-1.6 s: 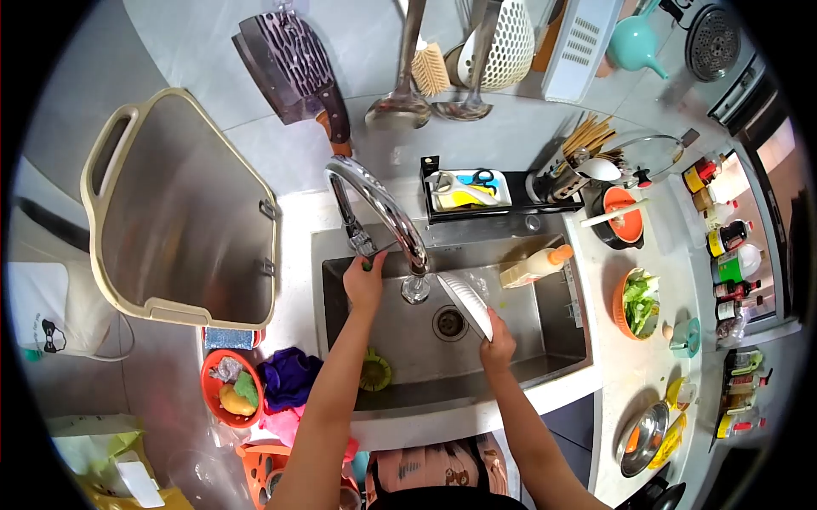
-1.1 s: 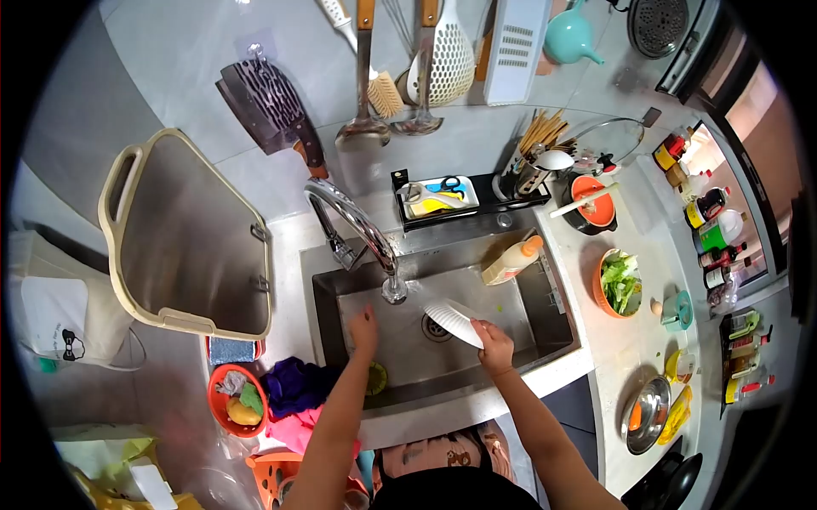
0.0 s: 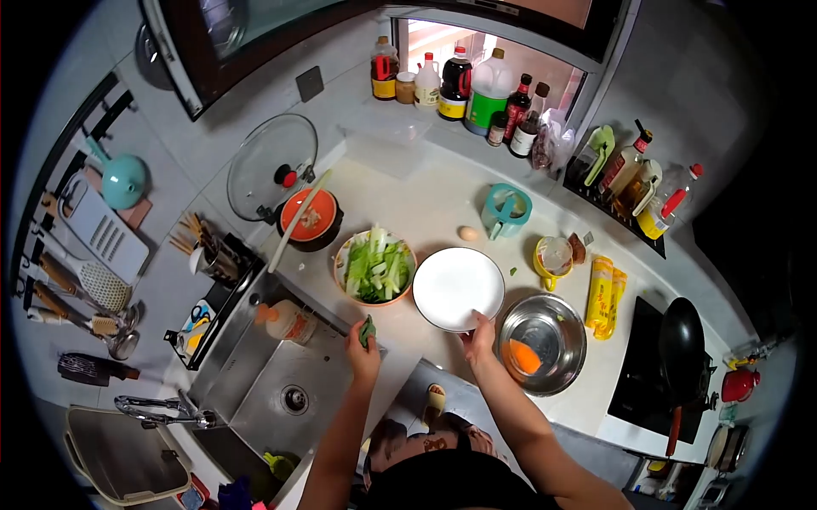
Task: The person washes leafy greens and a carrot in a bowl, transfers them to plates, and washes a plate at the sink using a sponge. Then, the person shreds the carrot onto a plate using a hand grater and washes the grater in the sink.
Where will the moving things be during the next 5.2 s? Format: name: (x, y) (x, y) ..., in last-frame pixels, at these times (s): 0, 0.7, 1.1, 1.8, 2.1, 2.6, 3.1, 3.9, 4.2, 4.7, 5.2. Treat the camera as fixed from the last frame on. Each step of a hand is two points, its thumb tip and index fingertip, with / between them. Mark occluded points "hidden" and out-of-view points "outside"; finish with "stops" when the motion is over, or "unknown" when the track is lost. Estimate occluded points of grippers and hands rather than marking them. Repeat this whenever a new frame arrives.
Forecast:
white plate with dark rim: (458, 288) (459, 280) (461, 280) (461, 280) (461, 280) (461, 280) (461, 280) (449, 307) (447, 313) stops
small green scouring pad: (366, 331) (419, 224) (416, 233) stops
carrot: (523, 356) (523, 356) (523, 356) (534, 362) (541, 348) (537, 350) (547, 331) (524, 334) (555, 344) (572, 358) (509, 350)
left hand: (370, 334)/(363, 323) (424, 245)/(425, 228) (485, 265)/(489, 258) (533, 371)/(549, 355) (551, 341)/(545, 336) (542, 358)/(541, 339) (512, 315)/(515, 309) (446, 348)/(449, 345) (480, 350)/(475, 347) (497, 349)/(487, 333) (469, 361)/(466, 352)
right hand: (477, 312)/(479, 308) (476, 303)/(476, 303) (532, 329)/(534, 320) (568, 360)/(573, 344) (545, 359)/(555, 332) (538, 363)/(545, 341) (551, 340)/(559, 333) (534, 332)/(524, 333) (561, 342)/(554, 343) (565, 365)/(578, 359) (514, 354)/(512, 344)

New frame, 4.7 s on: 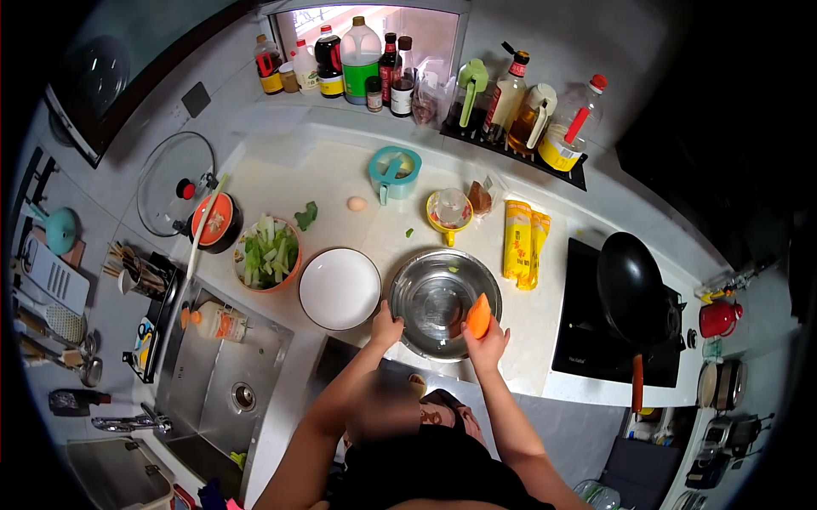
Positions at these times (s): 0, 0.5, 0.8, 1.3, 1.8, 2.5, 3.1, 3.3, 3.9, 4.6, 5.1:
carrot: (479, 316) (401, 315) (338, 302) (336, 307) (336, 307) (336, 307) (336, 307) (336, 307) (336, 307) (349, 297) (331, 285)
white flat grater: (54, 277) (54, 277) (54, 277) (54, 277) (54, 277) (51, 271) (164, 375) (208, 381) (249, 314) (271, 291) (294, 291)
left hand: (398, 316)/(385, 300) (359, 332)/(355, 323) (316, 362)/(314, 355) (215, 420)/(210, 414) (125, 421)/(116, 410) (120, 392)/(109, 383) (130, 395)/(148, 384) (168, 383)/(183, 371) (234, 341)/(233, 339) (248, 317)/(259, 313) (288, 303)/(301, 302)
right hand: (465, 325)/(483, 316) (398, 319)/(399, 308) (339, 319)/(345, 293) (228, 378)/(215, 365) (122, 389)/(117, 380) (73, 299)/(73, 291) (220, 363)/(221, 363) (273, 361)/(265, 357) (353, 305)/(346, 288) (346, 295)/(352, 287) (317, 293)/(329, 273)

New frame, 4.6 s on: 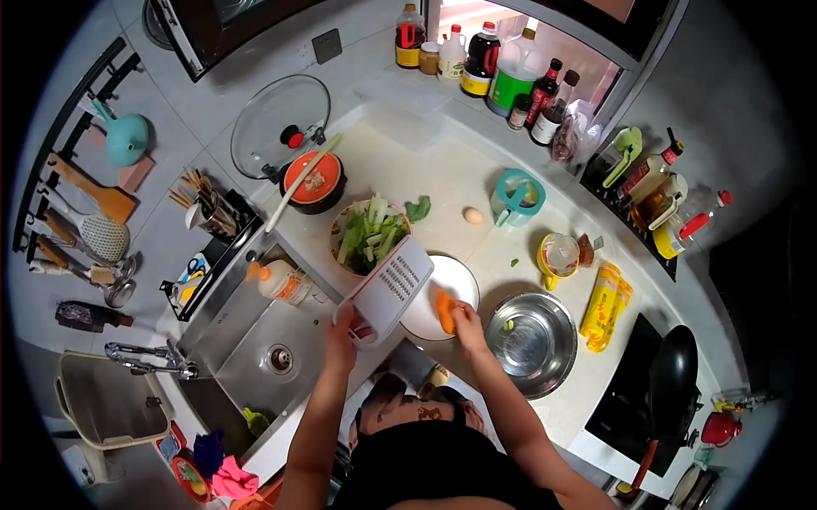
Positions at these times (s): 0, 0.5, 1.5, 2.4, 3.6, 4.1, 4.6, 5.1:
carrot: (444, 310) (441, 298) (452, 284) (442, 282) (464, 280) (435, 301) stops
white flat grater: (387, 291) (413, 299) (397, 301) (399, 289) (401, 291) stops
left hand: (347, 308)/(358, 305) (393, 304)/(404, 306) (384, 299)/(394, 299) (394, 289)/(404, 294) (388, 289)/(399, 292) (401, 293)/(411, 297) (401, 297)/(408, 302) (390, 288)/(401, 293)
right hand: (449, 311)/(453, 303) (431, 306)/(448, 288) (461, 273)/(451, 279) (433, 283)/(446, 273) (476, 269)/(458, 273) (426, 299)/(442, 285) (419, 308)/(435, 294) (443, 268)/(457, 267)

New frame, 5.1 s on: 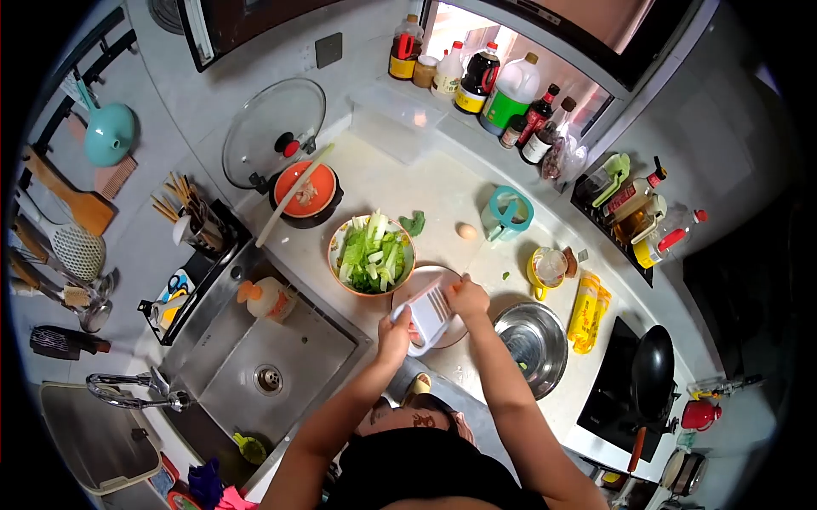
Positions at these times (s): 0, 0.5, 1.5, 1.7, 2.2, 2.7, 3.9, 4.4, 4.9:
carrot: (443, 318) (441, 315) (453, 315) (449, 318) (448, 309) (456, 288) (447, 300) (439, 304) (473, 280)
left hand: (405, 307)/(414, 311) (412, 312)/(418, 315) (415, 316)/(420, 317) (418, 318)/(423, 320) (419, 317)/(424, 321) (410, 315)/(416, 319) (423, 317)/(428, 321) (408, 318)/(417, 321) (391, 309)/(403, 312)
right hand: (449, 285)/(461, 283) (439, 318)/(452, 305) (463, 312)/(459, 309) (449, 324)/(458, 309) (446, 311)/(458, 303) (455, 286)/(465, 281) (446, 304)/(458, 292) (437, 305)/(448, 298) (489, 276)/(468, 279)

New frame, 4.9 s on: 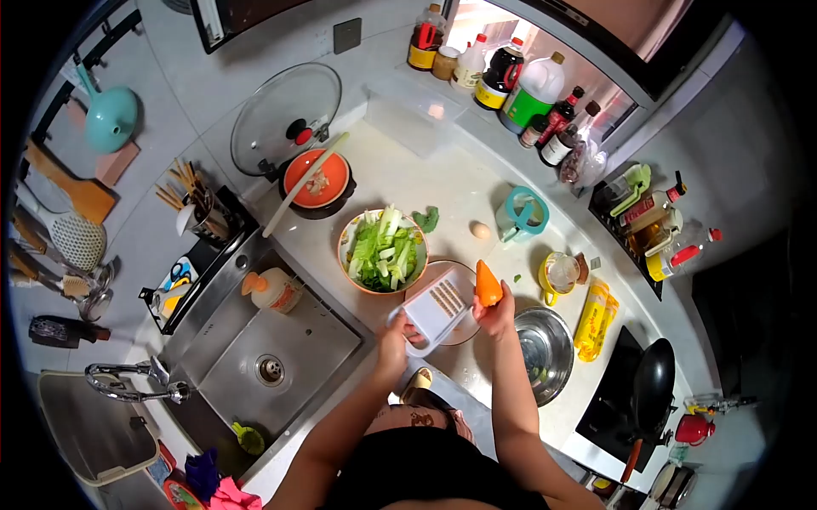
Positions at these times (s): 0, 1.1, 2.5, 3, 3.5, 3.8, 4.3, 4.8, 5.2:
carrot: (486, 283) hidden (484, 287) (497, 314) hidden hidden hidden hidden (479, 283)
white flat grater: (433, 312) (434, 321) (430, 302) (447, 301) (445, 314) (437, 316) (437, 312) stops
left hand: (402, 310)/(413, 313) (420, 321)/(428, 325) (384, 301)/(396, 301) (399, 290)/(412, 291) (431, 319)/(437, 320) (419, 321)/(426, 322) (417, 317)/(424, 319) stops
right hand: (503, 280)/(481, 282) (447, 295)/(458, 288) (501, 277)/(486, 280) (511, 311)/(493, 309) (455, 297)/(465, 294) (460, 282)/(466, 284) (461, 289)/(470, 289) (460, 292)/(469, 291) (494, 276)/(489, 277)

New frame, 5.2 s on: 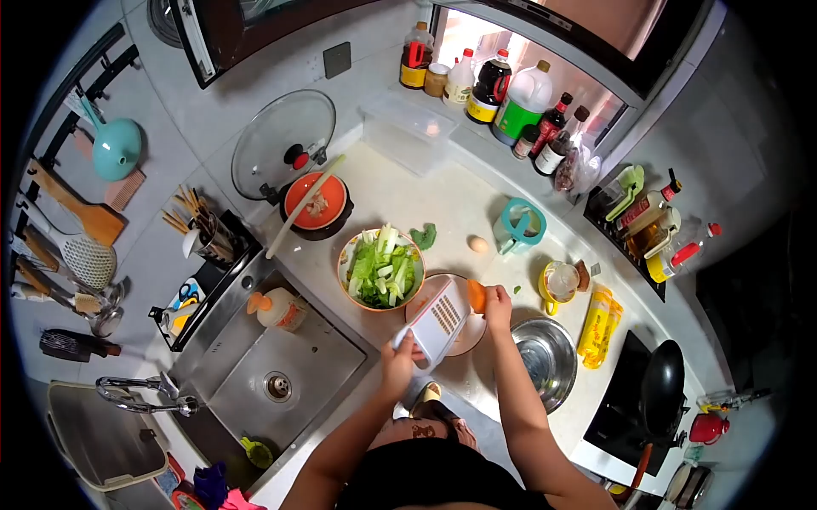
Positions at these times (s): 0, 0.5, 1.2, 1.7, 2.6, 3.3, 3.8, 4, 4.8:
carrot: (476, 296) (499, 329) (502, 333) (447, 306) (320, 199) stops
white flat grater: (435, 324) (446, 311) (452, 310) (433, 314) (423, 299) (447, 313) (480, 311) (499, 320) (539, 415)
left hand: (409, 331)/(418, 334) (404, 319)/(416, 319) (411, 324)/(418, 321) (398, 335)/(390, 328) (307, 307)/(312, 305) (424, 346)/(412, 345) (496, 369)/(488, 360) (496, 367)/(496, 364) (497, 383)/(497, 368)
right hand: (490, 288)/(485, 290) (515, 324)/(497, 327) (520, 331)/(505, 331) (461, 305)/(445, 310) (328, 224)/(332, 205) (455, 344)/(468, 328) (486, 349)/(478, 334) (503, 353)/(499, 335) (545, 439)/(544, 425)

